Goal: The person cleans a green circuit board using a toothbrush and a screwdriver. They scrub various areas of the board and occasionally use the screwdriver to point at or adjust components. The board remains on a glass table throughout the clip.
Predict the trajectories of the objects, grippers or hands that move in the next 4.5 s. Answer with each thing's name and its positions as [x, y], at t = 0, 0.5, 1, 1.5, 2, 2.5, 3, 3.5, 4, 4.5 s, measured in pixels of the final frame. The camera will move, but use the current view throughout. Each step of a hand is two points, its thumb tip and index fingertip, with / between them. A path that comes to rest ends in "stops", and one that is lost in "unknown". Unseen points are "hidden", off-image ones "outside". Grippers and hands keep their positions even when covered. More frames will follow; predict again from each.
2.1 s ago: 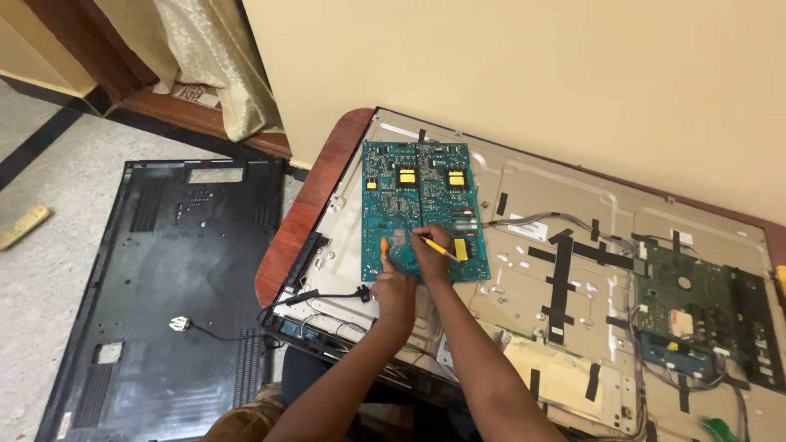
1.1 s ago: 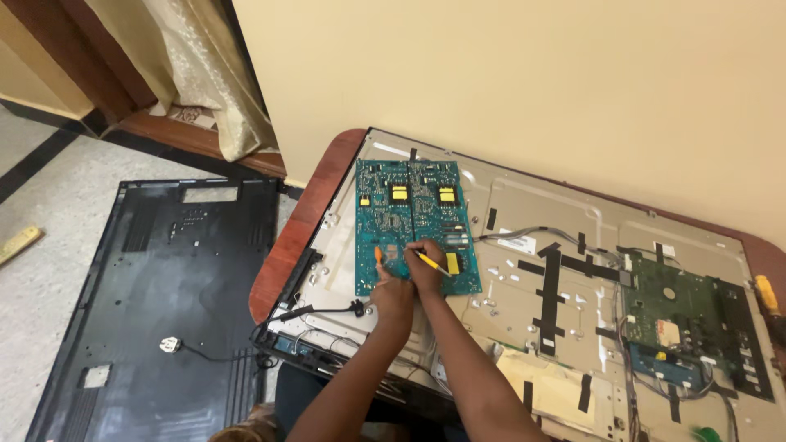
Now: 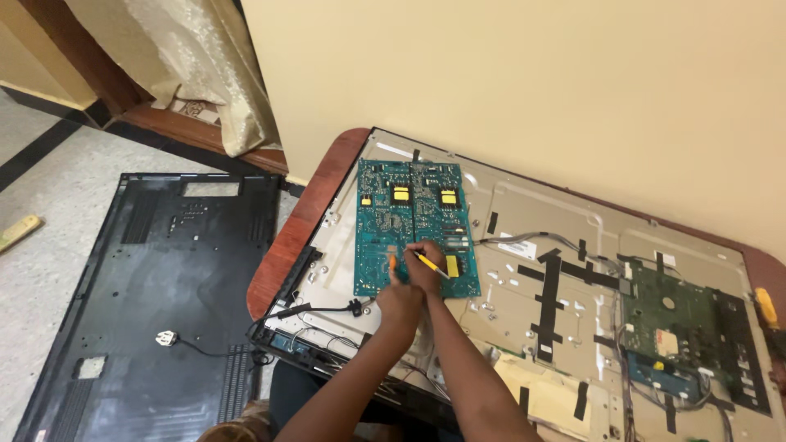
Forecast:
orange toothbrush: [393, 271] [375, 265] [347, 233] [347, 229] stops
thin yellow-handled screwdriver: [427, 263] [430, 260] [413, 245] [402, 242] stops
left hand: [412, 282]/[389, 269] [369, 277]/[369, 276] [340, 258]/[335, 233] [352, 253]/[335, 228] [351, 254]/[332, 225] stops
right hand: [408, 247]/[412, 243] [406, 248]/[408, 244] [388, 245]/[388, 241] [377, 247]/[379, 245] stops

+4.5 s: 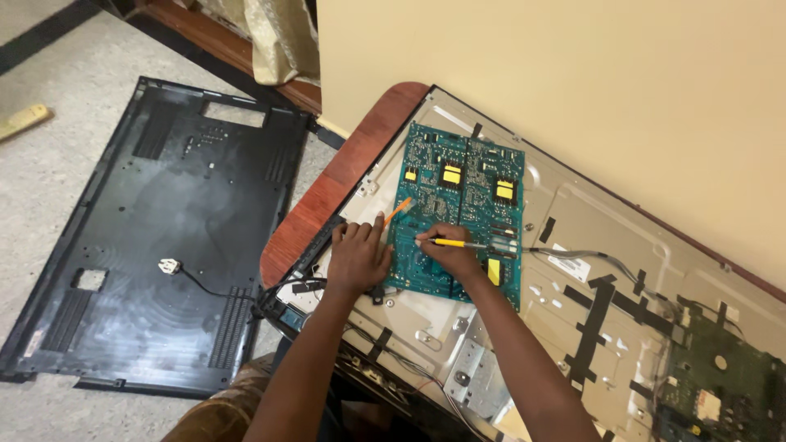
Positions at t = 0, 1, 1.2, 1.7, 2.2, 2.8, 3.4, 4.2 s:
thin yellow-handled screwdriver: [450, 243] [452, 243] [451, 244] [452, 241] [456, 245] [443, 284] [436, 283] [437, 281]
right hand: [418, 242]/[421, 239] [419, 242]/[423, 241] [420, 244]/[422, 242] [420, 245]/[423, 241] [422, 245]/[425, 241] [428, 264]/[429, 255] [428, 263]/[432, 259] [429, 262]/[434, 260]

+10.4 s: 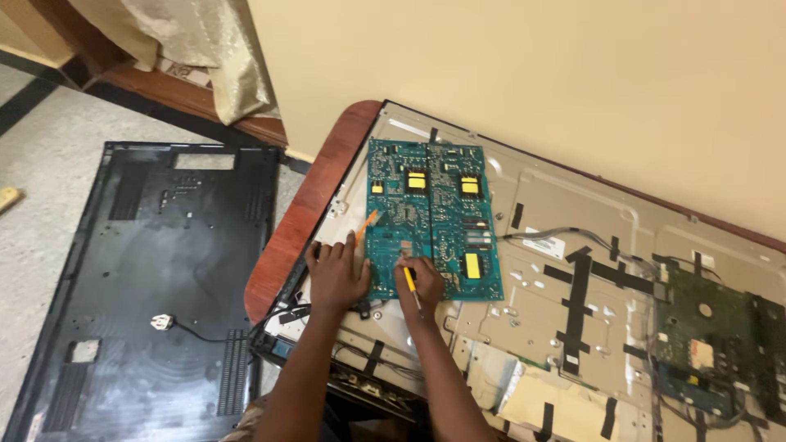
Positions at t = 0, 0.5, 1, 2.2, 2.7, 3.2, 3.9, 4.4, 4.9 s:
thin yellow-handled screwdriver: [409, 280] [409, 279] [409, 279] [411, 280] [415, 279] [414, 279] [415, 281] [413, 281] [436, 278]
right hand: [399, 263]/[401, 261] [400, 265]/[401, 262] [399, 266]/[400, 263] [402, 263]/[404, 261] [407, 261]/[408, 258] [407, 263]/[408, 258] [401, 265]/[403, 262] [399, 264]/[402, 262] [419, 254]/[420, 246]

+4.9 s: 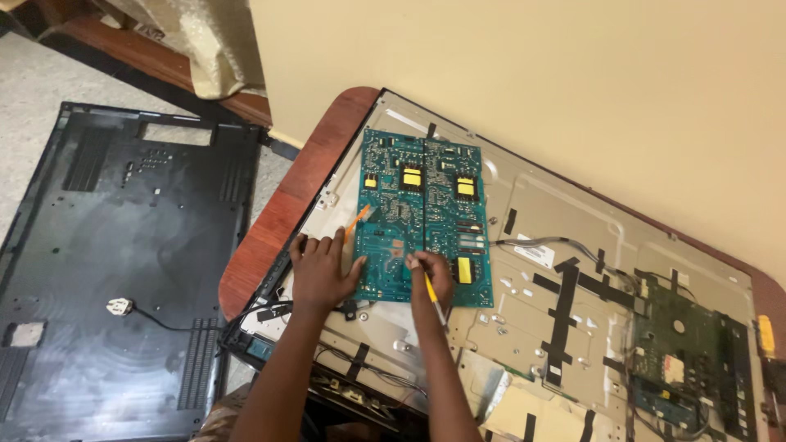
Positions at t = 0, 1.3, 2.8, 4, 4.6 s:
right hand: [414, 262]/[416, 254] [395, 263]/[397, 260] [395, 265]/[398, 265] [389, 272]/[391, 270] [397, 268]/[400, 266]

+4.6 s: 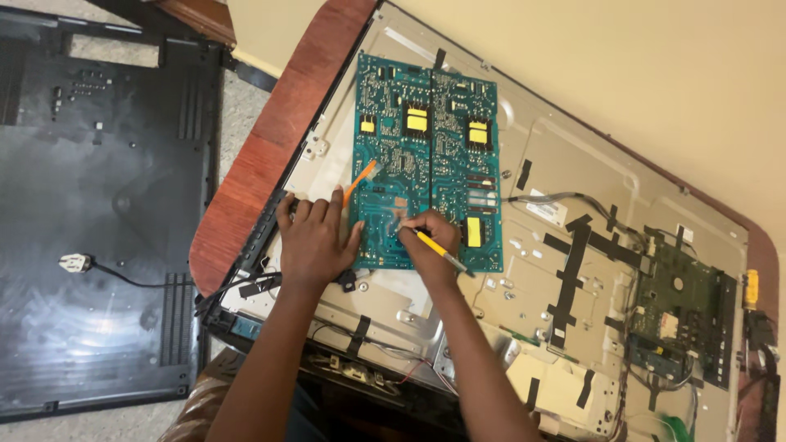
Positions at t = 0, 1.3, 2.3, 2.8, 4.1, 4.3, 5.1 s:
orange toothbrush: [350, 189] [354, 189] [388, 240] [388, 241] [393, 239] [362, 206] [355, 182]
thin yellow-handled screwdriver: [432, 244] [437, 243] [454, 246] [453, 247] [459, 244] [453, 245] [422, 257]
left hand: [360, 222]/[338, 186] [359, 222]/[338, 188] [377, 279]/[379, 244] [376, 282]/[376, 244] [372, 270]/[377, 233] [352, 254]/[345, 209] [361, 223]/[342, 183]
right hand: [405, 227]/[408, 225] [405, 226]/[408, 226] [434, 216]/[441, 215] [437, 216]/[443, 215] [448, 215]/[452, 209] [427, 223]/[432, 218] [413, 232]/[420, 226]

